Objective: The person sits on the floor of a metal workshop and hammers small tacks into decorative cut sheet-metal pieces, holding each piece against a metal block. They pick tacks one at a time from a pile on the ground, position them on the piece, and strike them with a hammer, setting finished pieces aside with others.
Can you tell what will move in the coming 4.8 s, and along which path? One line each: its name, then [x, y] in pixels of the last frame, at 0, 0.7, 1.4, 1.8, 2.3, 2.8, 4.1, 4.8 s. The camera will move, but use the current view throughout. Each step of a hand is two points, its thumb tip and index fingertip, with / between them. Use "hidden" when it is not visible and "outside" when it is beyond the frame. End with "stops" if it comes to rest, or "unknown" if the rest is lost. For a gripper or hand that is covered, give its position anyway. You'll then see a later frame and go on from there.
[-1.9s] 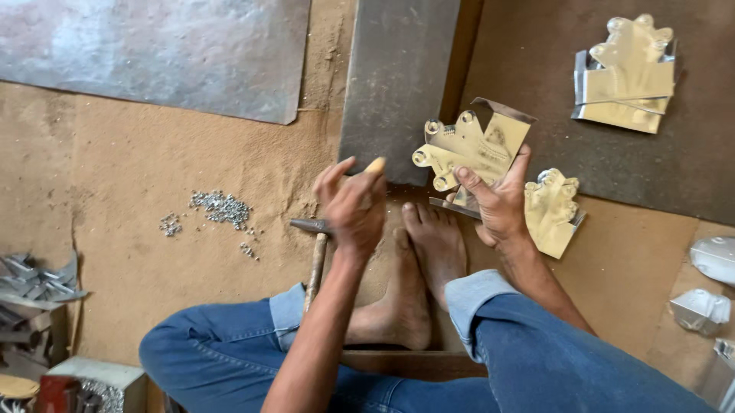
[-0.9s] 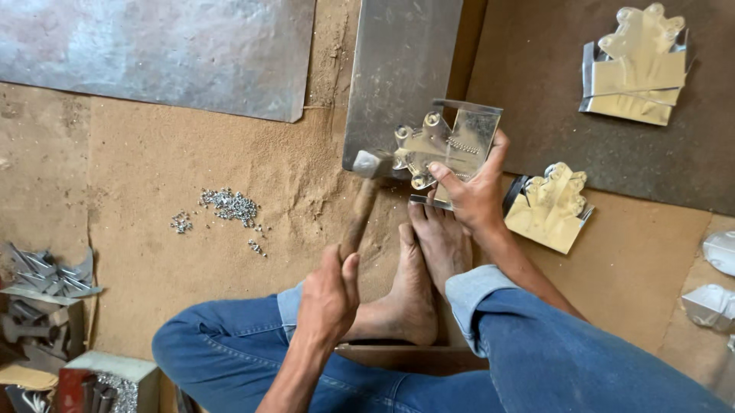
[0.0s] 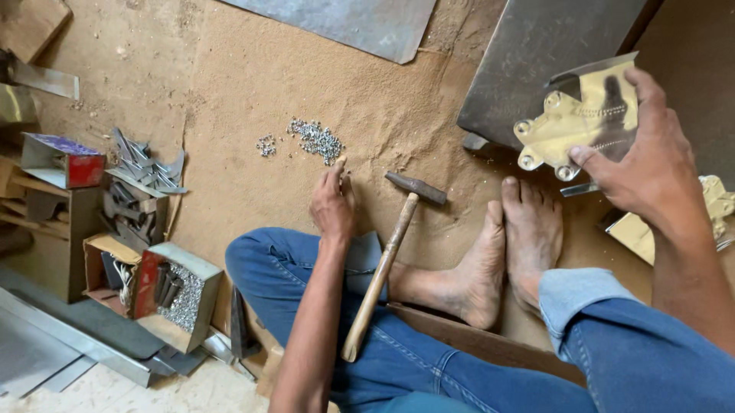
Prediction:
wooden-handled hammer: [388, 255] [388, 255] [433, 235] [451, 193] [409, 243] [386, 261] [465, 187] [406, 264]
decorative lobed sheet-metal piece: [580, 124] [608, 132] [569, 119] [570, 112] [567, 113] [571, 124] [549, 138] [593, 131]
left hand: [346, 186]/[345, 167] [506, 133]/[519, 121] [425, 273]/[426, 255] [447, 222]/[431, 203] [409, 260]/[398, 255] [345, 177]/[339, 162] [461, 221]/[446, 198] [399, 269]/[388, 255]
right hand: [573, 154]/[641, 71] [594, 146]/[656, 85] [551, 133]/[599, 73] [549, 134]/[595, 73] [550, 135]/[598, 77] [554, 147]/[599, 85] [546, 163]/[569, 96] [609, 136]/[632, 114]

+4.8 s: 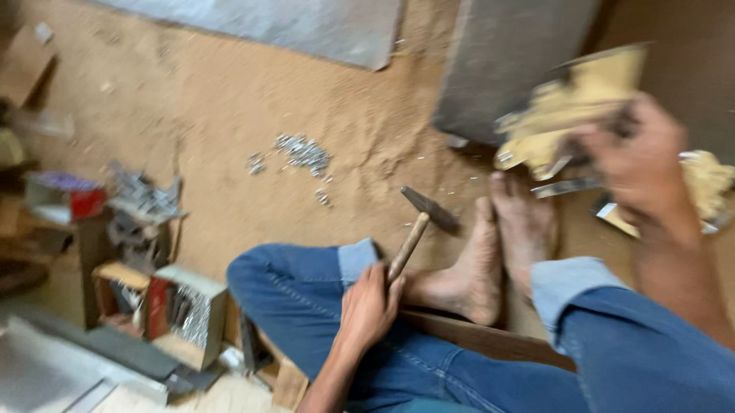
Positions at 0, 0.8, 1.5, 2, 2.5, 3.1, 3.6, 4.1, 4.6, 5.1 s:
wooden-handled hammer: [397, 266] [379, 235] [390, 244] [447, 196] [434, 231] [382, 243] [378, 257] [378, 257] [378, 257] [390, 244]
decorative lobed sheet-metal piece: [568, 118] [607, 124] [546, 99] [547, 99] [544, 102] outside outside stops
decorative lobed sheet-metal piece: [695, 193] [695, 193] [695, 193] [695, 193] [695, 193] [695, 193] [695, 193] [678, 199] [699, 210] [625, 118]
left hand: [393, 272]/[382, 259] [361, 174]/[358, 156] [391, 257]/[384, 241] [442, 234]/[432, 218] [445, 241]/[427, 208] [369, 251]/[356, 237] [321, 206]/[311, 193] [320, 202]/[315, 197] [429, 174]/[428, 160] [404, 257]/[394, 235]
right hand: [579, 124]/[600, 99] [636, 134]/[640, 115] [540, 121]/[588, 78] [536, 123]/[603, 83] [537, 122]/[598, 84] outside [629, 250]/[668, 175] [637, 250]/[668, 179] [669, 263]/outside [601, 133]/[639, 98]

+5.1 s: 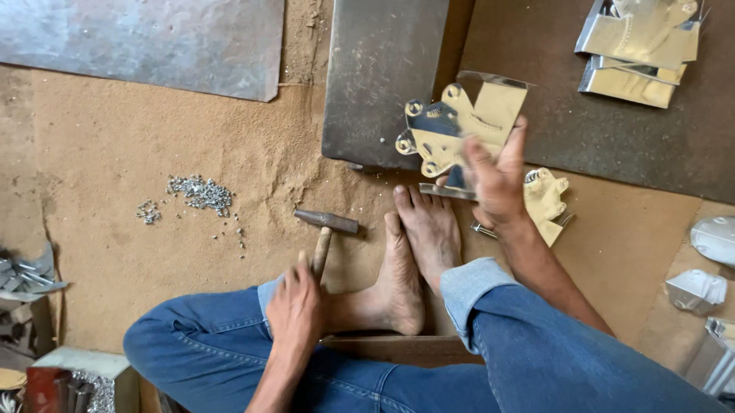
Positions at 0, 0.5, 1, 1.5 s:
wooden-handled hammer: [316, 270] [357, 256] [335, 315] [303, 287]
decorative lobed sheet-metal piece: [465, 135] [440, 124] [437, 125] [418, 121]
left hand: [326, 282]/[313, 261] [342, 294]/[331, 272] [329, 250]/[314, 240] [264, 267]/[254, 258]
right hand: [468, 144]/[492, 110] [426, 137]/[469, 101] [425, 142]/[469, 102] [441, 142]/[479, 76]

